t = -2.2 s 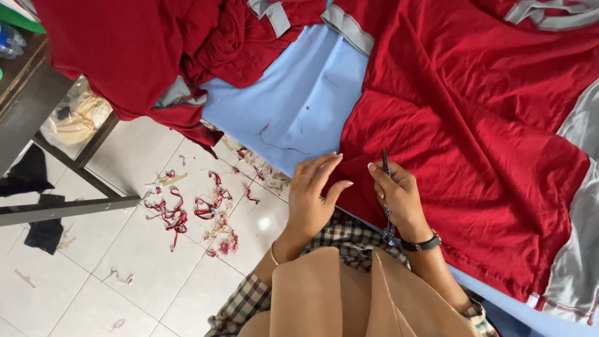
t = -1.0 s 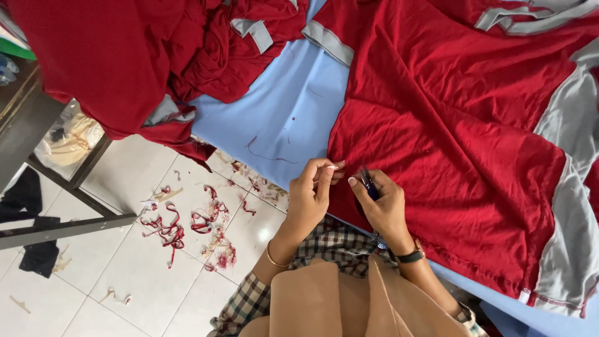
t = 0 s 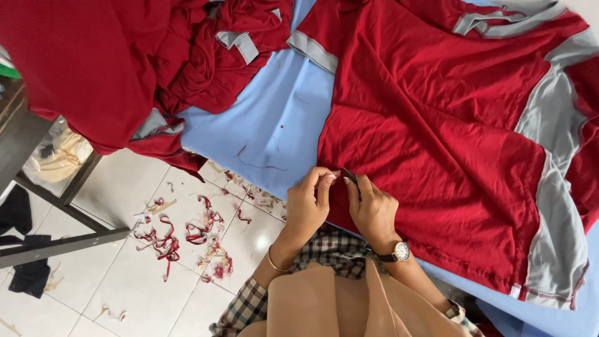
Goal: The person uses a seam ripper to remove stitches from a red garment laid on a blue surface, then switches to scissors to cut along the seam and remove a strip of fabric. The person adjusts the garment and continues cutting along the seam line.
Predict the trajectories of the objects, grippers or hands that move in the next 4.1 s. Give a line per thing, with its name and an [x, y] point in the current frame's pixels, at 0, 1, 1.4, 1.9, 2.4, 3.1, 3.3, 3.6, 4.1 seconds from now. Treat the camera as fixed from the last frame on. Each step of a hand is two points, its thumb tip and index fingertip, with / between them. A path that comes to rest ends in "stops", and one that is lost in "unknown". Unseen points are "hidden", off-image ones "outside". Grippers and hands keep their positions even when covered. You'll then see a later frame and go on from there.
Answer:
red and gray long-sleeve shirt: [449, 117] [445, 115] [446, 114] [447, 113] [437, 118] stops
dark blue thread snips with lanyard: [354, 179] [363, 182] [367, 177] [367, 176] [349, 191] [332, 194] [323, 208] [323, 215] [312, 205]
left hand: [331, 174]/[333, 179] [327, 176]/[324, 175] [305, 166]/[312, 172] [235, 195]/[235, 194] [299, 203]/[279, 186] [304, 199]/[292, 190] [293, 196]/[292, 193] [288, 195]/[288, 194] [292, 193]/[292, 190]
right hand: [346, 181]/[355, 184] [349, 183]/[360, 182] [352, 177]/[361, 178] [352, 178]/[362, 178] [337, 188]/[340, 182] [315, 196]/[314, 186] [318, 207]/[315, 198] [328, 217]/[321, 207] [316, 203]/[310, 198]

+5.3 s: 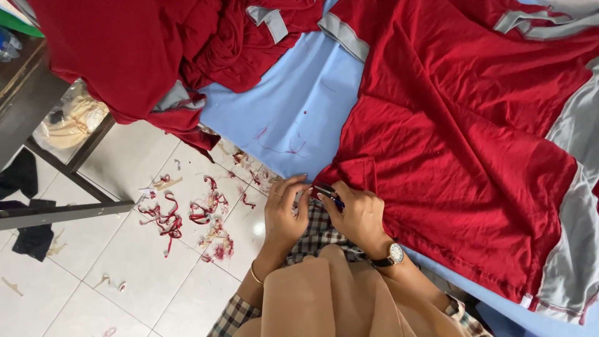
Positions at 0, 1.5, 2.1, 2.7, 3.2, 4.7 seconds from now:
dark blue thread snips with lanyard: [330, 195] [332, 197] [333, 198] [335, 196] [324, 200] [319, 206]
left hand: [310, 189]/[308, 188] [308, 195]/[311, 196] [295, 202]/[297, 203] [316, 202]/[308, 195] [305, 202]/[308, 202] [295, 207]/[297, 208]
right hand: [323, 198]/[336, 196] [325, 198]/[334, 197] [324, 201]/[335, 195] [323, 200]/[335, 195] [322, 204]/[330, 200] [322, 209]/[326, 206]

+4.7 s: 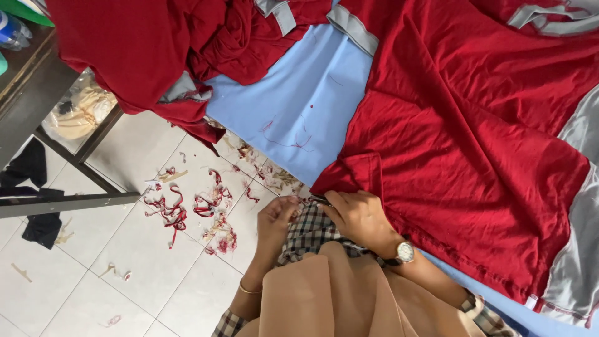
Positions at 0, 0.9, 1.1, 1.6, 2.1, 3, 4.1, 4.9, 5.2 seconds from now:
red and gray long-sleeve shirt: [483, 114] [490, 115] [497, 115] [498, 115] [509, 130] [510, 130] [517, 129] stops
dark blue thread snips with lanyard: [323, 200] [356, 208] [357, 216] [379, 189] [492, 214] [439, 189] [433, 194] stops
left hand: [299, 201]/[300, 202] [278, 206]/[278, 196] [298, 229]/[300, 238] [257, 189]/[242, 171] [376, 203]/[383, 203] [426, 177]/[423, 176] [415, 179]/[411, 180] [415, 187]/[409, 189] [418, 193]/[413, 197]
right hand: [325, 204]/[330, 201] [347, 210]/[357, 204] [344, 215]/[354, 207] [360, 192]/[382, 179] [472, 199]/[481, 206] [421, 180]/[426, 178] [421, 193]/[431, 195] [419, 191]/[429, 191] [425, 187]/[430, 194]

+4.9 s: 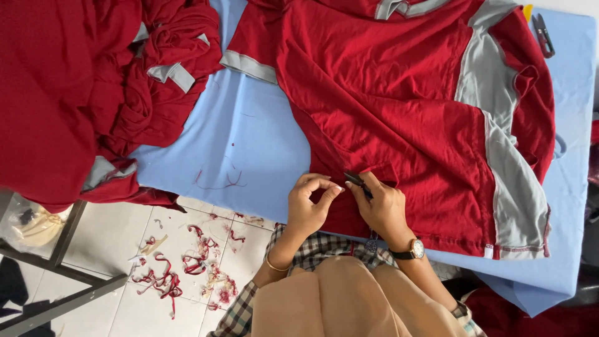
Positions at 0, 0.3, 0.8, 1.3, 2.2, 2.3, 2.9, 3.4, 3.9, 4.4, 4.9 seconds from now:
dark blue thread snips with lanyard: [359, 183] [361, 182] [488, 194] [526, 168] [533, 169] [499, 153] [536, 158] [567, 213] [512, 152] [486, 304] [476, 260]
left hand: [340, 186]/[337, 189] [341, 191]/[340, 196] [234, 204]/[212, 186] [217, 190]/[217, 190] [231, 205]/[222, 194] [311, 194]/[310, 180] [286, 168]/[289, 155] [251, 187]/[242, 182] [240, 176]/[232, 177] [201, 135]/[196, 128] [276, 144]/[271, 128]
right hand: [351, 187]/[359, 184] [353, 181]/[361, 186] [459, 173]/[468, 180] [505, 158]/[507, 155] [505, 154]/[510, 153] [476, 147]/[495, 137] [517, 154]/[515, 158] [526, 203]/[524, 205] [491, 143]/[496, 151] [459, 315]/[468, 325] [448, 254]/[459, 241]

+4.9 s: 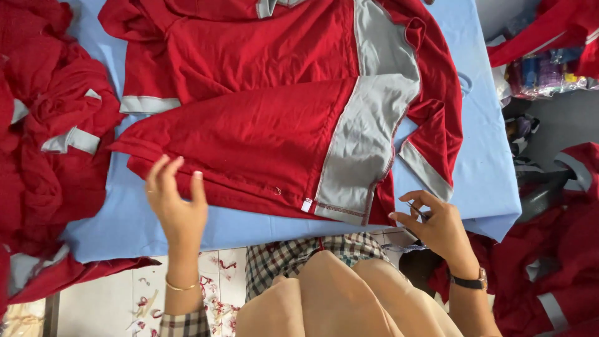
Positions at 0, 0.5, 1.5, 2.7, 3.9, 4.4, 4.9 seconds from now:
red and gray long-sleeve shirt: [295, 94] [295, 92] [270, 82] [270, 87] [274, 81] stops
dark blue thread snips with lanyard: [420, 213] [391, 219] [488, 171] [469, 165] stops
large scissors with blue-gray handles: [464, 83] [464, 83] [464, 83] [464, 83] [458, 92] [490, 116] [509, 184]
left hand: [195, 173]/[181, 160] [202, 176]/[198, 186] [207, 173]/[188, 166] [246, 202]/[222, 192] [168, 181]/[181, 182] [111, 292]/[72, 312] [254, 214]/[249, 220]
right hand: [396, 216]/[403, 201] [376, 220]/[379, 210] [489, 150]/[504, 143] [475, 139]/[483, 135] [455, 94]/[450, 85] [500, 139]/[504, 142] [489, 212]/[465, 179]

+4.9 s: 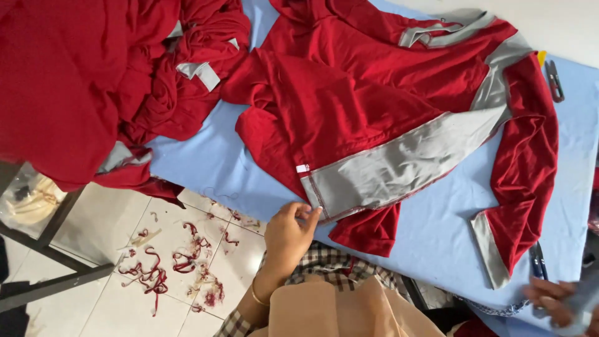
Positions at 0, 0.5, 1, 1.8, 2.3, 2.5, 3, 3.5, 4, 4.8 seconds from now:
large scissors with blue-gray handles: [576, 304] [388, 257] [377, 259] [383, 258] [380, 262] [377, 263] [371, 264] [367, 264] [366, 260] [363, 256]
left hand: [318, 211]/[308, 213] [319, 211]/[316, 208] [321, 219]/[321, 210] [321, 222]/[321, 214] [325, 223]/[326, 218] [325, 225]/[326, 215] [327, 225]/[332, 216] [330, 228]/[333, 215] [329, 227]/[333, 215] [331, 226]/[338, 222]
right hand: [542, 321]/[525, 278] [381, 295]/[389, 287] [388, 295]/[396, 283] [390, 285]/[401, 274] [406, 296]/[399, 284] [394, 296]/[395, 286] [387, 297]/[388, 294] [379, 296]/[386, 298] [398, 302]/[384, 294] [377, 292]/[382, 293]

